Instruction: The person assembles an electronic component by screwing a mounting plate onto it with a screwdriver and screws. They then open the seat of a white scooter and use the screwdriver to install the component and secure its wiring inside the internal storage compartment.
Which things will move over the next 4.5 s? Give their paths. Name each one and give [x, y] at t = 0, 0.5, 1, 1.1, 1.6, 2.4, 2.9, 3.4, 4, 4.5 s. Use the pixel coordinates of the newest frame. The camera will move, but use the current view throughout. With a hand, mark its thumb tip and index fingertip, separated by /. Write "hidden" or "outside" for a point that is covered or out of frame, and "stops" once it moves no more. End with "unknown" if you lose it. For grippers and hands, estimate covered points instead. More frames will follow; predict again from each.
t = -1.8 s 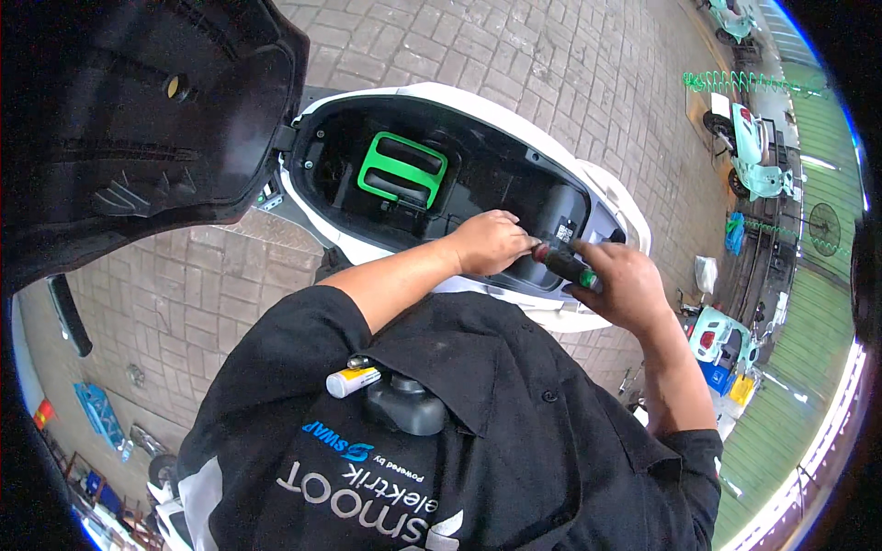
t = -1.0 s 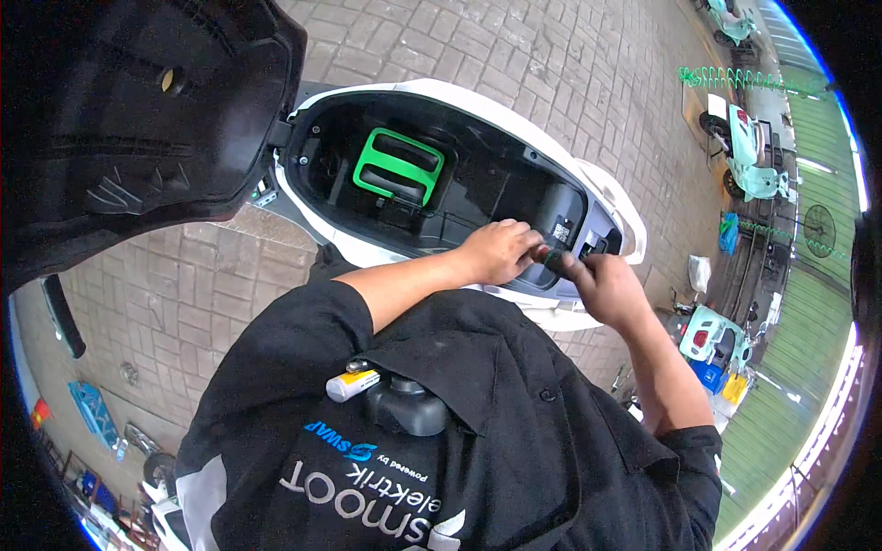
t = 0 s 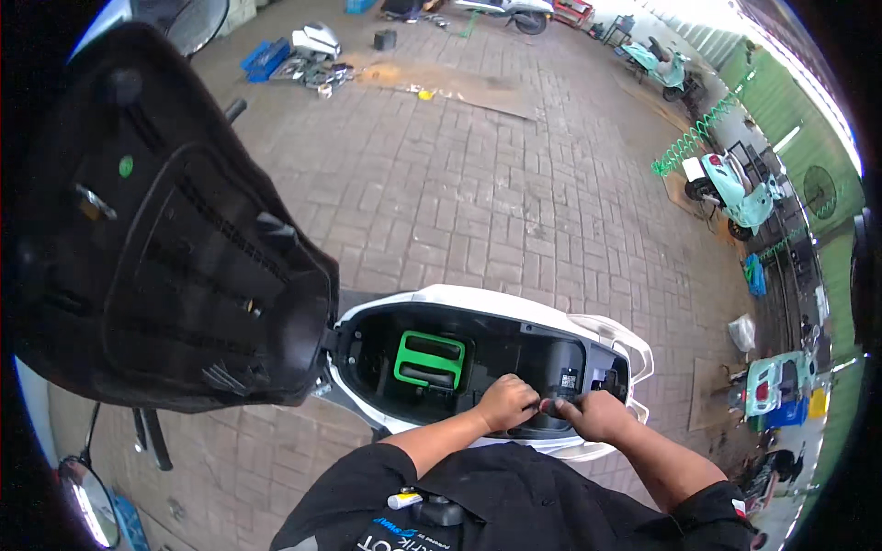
long screwdriver with green, black and red handle: [549, 406] [538, 409] [508, 399] [501, 399] [518, 403] [545, 410] [555, 417] [552, 403] [556, 396] [559, 404]
left hand: [537, 408]/[534, 402] [521, 412]/[528, 405] [505, 402]/[509, 386] [505, 410]/[511, 391] [494, 386]/[491, 363] [549, 426]/[561, 398] [556, 427]/[572, 398] [551, 414]/[557, 395] [549, 407]/[548, 394] [546, 413]/[544, 403]
right hand: [556, 404]/[582, 417] [560, 423]/[560, 407] [519, 416]/[533, 400] [521, 419]/[527, 396] [498, 399]/[506, 397] [544, 423]/[559, 406] [558, 429]/[576, 412] [564, 416]/[570, 397] [564, 411]/[578, 393] [573, 418]/[580, 400]

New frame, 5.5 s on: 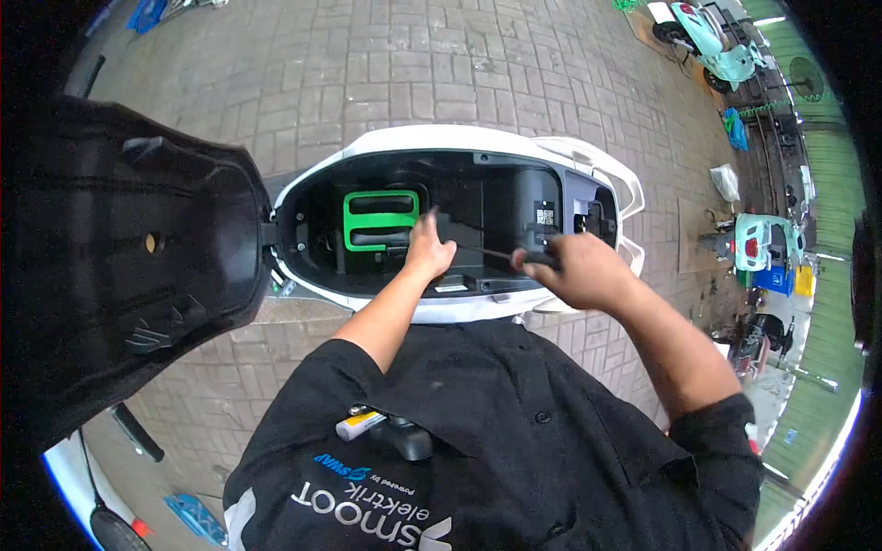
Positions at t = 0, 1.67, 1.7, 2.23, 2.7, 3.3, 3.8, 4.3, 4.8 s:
long screwdriver with green, black and red handle: [528, 259] [416, 372] [409, 381] [354, 448] [378, 441] [437, 337] [575, 277] [686, 256] [674, 263]
left hand: [451, 241]/[440, 205] [430, 391]/[414, 386] [425, 399]/[410, 394] [353, 455]/[343, 441] [371, 447]/[367, 433] [441, 357]/[433, 348] [465, 307]/[458, 299] [460, 288]/[452, 282] [454, 284]/[449, 278]
right hand: [530, 267]/[561, 266] [494, 302]/[465, 328] [485, 305]/[455, 332] [355, 421]/[326, 432] [379, 414]/[344, 405] [500, 340]/[470, 324] [623, 298]/[611, 274] [713, 269]/[694, 240] [696, 270]/[678, 246]

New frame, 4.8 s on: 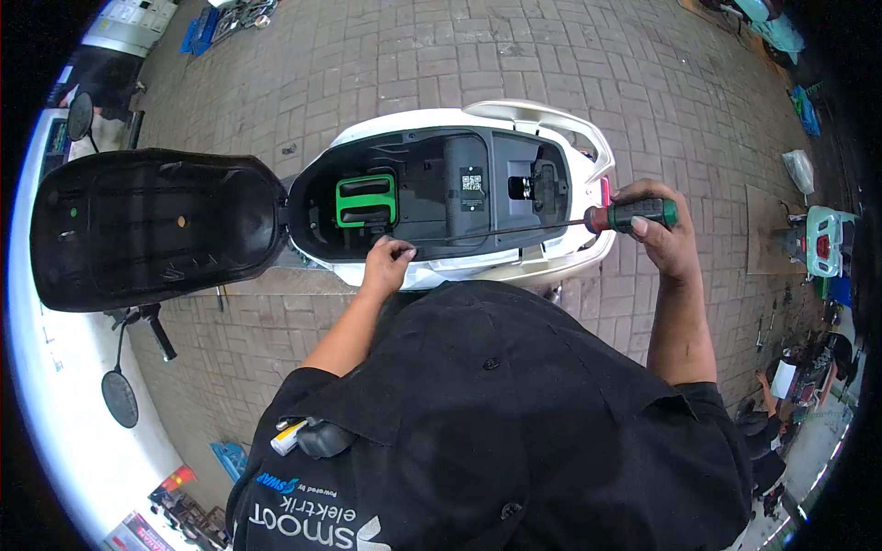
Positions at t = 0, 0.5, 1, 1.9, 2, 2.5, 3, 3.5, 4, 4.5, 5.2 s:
long screwdriver with green, black and red handle: [602, 219] [590, 215] [577, 217] [514, 247] [498, 259] [433, 337] [412, 347] [405, 346] [403, 347] [401, 348] [375, 305]
left hand: [412, 253]/[410, 249] [412, 256]/[408, 251] [413, 252]/[405, 248] [419, 259]/[419, 238] [433, 269]/[440, 241] [424, 309]/[449, 271] [416, 314]/[444, 276] [413, 312]/[443, 275] [410, 314]/[443, 276] [410, 313]/[441, 277] [418, 289]/[438, 262]
right hand: [634, 228]/[618, 199] [619, 222]/[606, 196] [604, 221]/[590, 194] [535, 265]/[530, 231] [520, 282]/[515, 245] [440, 385]/[433, 353] [409, 394]/[414, 362] [406, 392]/[399, 361] unknown

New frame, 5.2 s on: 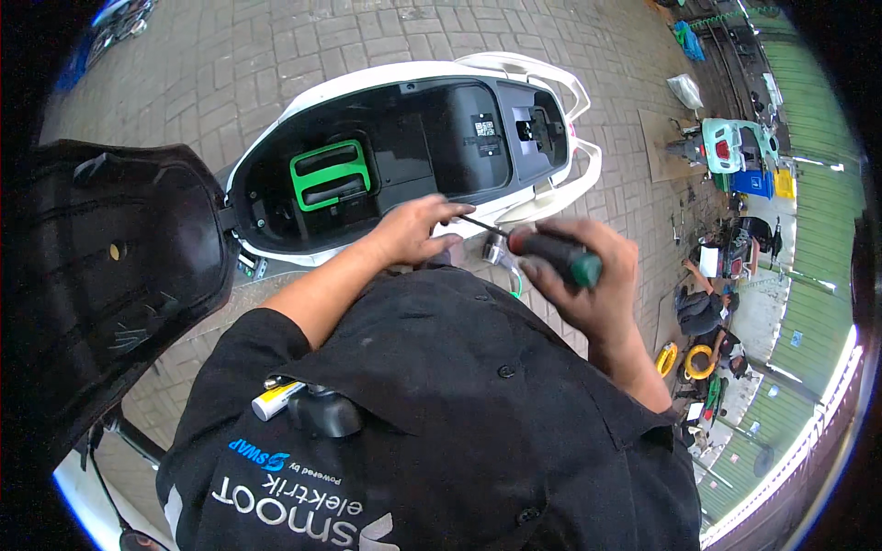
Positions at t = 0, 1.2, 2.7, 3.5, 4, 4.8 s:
long screwdriver with green, black and red handle: [531, 244] [481, 167] [517, 160] [522, 167] [501, 168] [495, 179]
left hand: [456, 243]/[470, 210] [444, 205]/[454, 195] [501, 206]/[508, 149] [474, 192]/[495, 147] [476, 208]/[500, 165] [478, 204]/[486, 165]
right hand: [520, 269]/[541, 231] [503, 212]/[534, 182] [503, 172]/[554, 171] [516, 206]/[550, 166] [510, 209]/[531, 151] [505, 212]/[528, 173]

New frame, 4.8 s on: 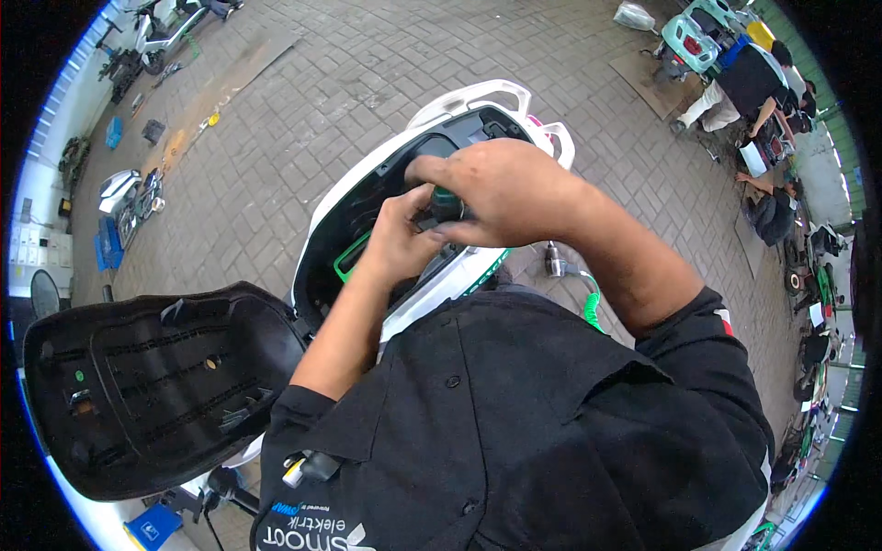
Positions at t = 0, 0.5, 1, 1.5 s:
long screwdriver with green, black and red handle: [442, 205] [461, 205] [466, 216] [476, 217]
left hand: [452, 230]/[443, 198] [460, 230]/[458, 196] [473, 238]/[478, 209] [470, 242]/[463, 164]
right hand: [449, 224]/[449, 187] [457, 219]/[466, 178] [478, 216]/[469, 192] [480, 228]/[483, 199]

